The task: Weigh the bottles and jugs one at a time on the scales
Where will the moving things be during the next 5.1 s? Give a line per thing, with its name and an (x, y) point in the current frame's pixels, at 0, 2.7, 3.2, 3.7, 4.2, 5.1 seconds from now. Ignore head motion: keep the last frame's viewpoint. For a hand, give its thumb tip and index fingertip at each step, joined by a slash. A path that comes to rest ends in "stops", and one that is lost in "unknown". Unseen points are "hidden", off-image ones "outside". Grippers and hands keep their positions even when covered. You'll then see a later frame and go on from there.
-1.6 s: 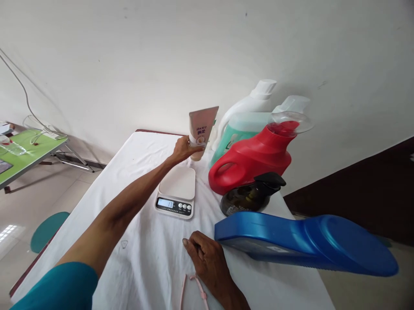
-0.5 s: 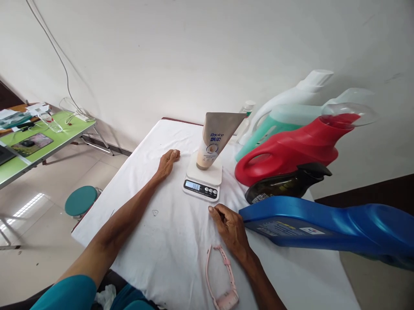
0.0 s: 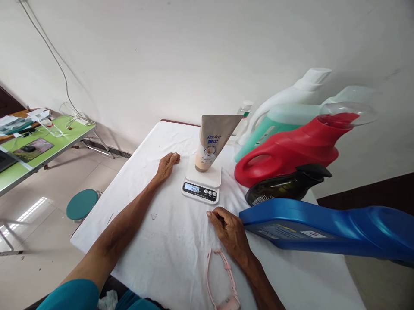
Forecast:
beige squeeze tube: (213, 141) (180, 103) stops
small clear bottle with white cap: (241, 119) (241, 119) (241, 119) (241, 118) (224, 124) (213, 151)
left hand: (177, 152)/(180, 160) (184, 113)/(179, 111) (188, 114)/(172, 103) (245, 132)/(238, 120) (229, 135)/(224, 125) (198, 139)/(199, 139)

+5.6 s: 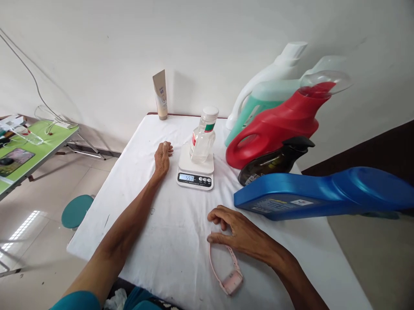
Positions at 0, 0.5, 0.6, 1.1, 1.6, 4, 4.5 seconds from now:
small clear bottle with white cap: (203, 138) (203, 138) (203, 138) (203, 138) (203, 138) (181, 98) (181, 96)
left hand: (165, 141)/(172, 146) (166, 142)/(173, 149) (169, 143)/(175, 149) (173, 143)/(178, 150) (176, 143)/(179, 150) (194, 110)/(180, 101) (285, 130)/(257, 136)
right hand: (211, 235)/(211, 227) (201, 235)/(205, 237) (194, 226)/(196, 228) (181, 217)/(185, 224) (183, 215)/(188, 221) (184, 214)/(185, 216) (185, 210)/(188, 215)

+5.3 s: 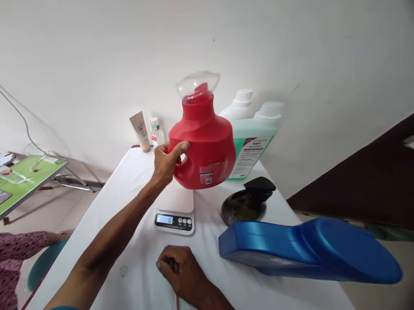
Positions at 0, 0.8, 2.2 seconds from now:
red detergent jug: (201, 145) (176, 163) (179, 163)
left hand: (188, 142)/(177, 158) (161, 162)/(152, 174) (148, 179)/(142, 191)

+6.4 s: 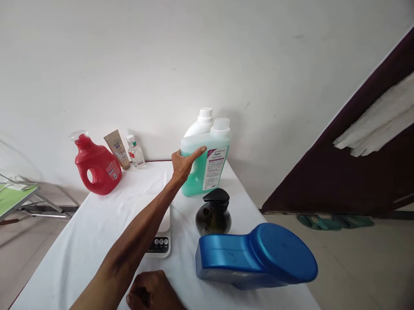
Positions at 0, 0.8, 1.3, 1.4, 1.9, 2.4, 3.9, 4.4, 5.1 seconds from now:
translucent jug of green liquid: (206, 164) (134, 181) (134, 181) (133, 181) (149, 176) (149, 176) (144, 178) (111, 169) (108, 170)
left hand: (205, 146)/(195, 154) (118, 170)/(110, 181) (107, 171)/(110, 182) (88, 175)/(109, 184) (124, 197)/(120, 211) (122, 195)/(116, 211) (122, 177)/(111, 187) (102, 165)/(93, 175) (105, 165)/(82, 165)
right hand: (130, 302)/(132, 308) (130, 297)/(133, 309) (128, 294)/(132, 308) stops

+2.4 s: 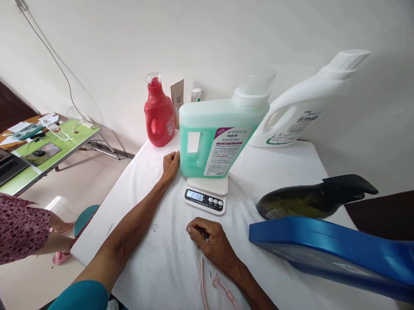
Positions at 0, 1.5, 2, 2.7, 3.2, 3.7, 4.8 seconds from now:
translucent jug of green liquid: (219, 136) (220, 138) (177, 122) (174, 122) (174, 118) stops
white detergent jug: (303, 109) (303, 109) (303, 109) (303, 109) (306, 109) (297, 112) (214, 142)
left hand: (183, 150)/(175, 163) (213, 129)/(190, 138) (175, 113)/(163, 123) (177, 115)/(156, 110) (308, 98)/(279, 94) (325, 96)/(293, 103) (212, 141)/(198, 139)

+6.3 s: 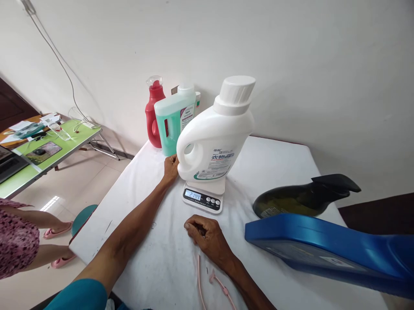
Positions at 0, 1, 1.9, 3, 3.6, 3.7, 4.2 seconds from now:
white detergent jug: (213, 139) (213, 139) (201, 141) (117, 148) (140, 141) stops
dark olive pump bottle: (298, 200) (298, 200) (298, 200) (298, 200) (298, 200) (290, 192) (265, 171)
left hand: (184, 155)/(175, 166) (184, 152)/(175, 166) (180, 137)/(176, 141) (122, 138)/(124, 147) (287, 210)/(296, 178) (293, 214)/(302, 189) (282, 189)/(271, 170)

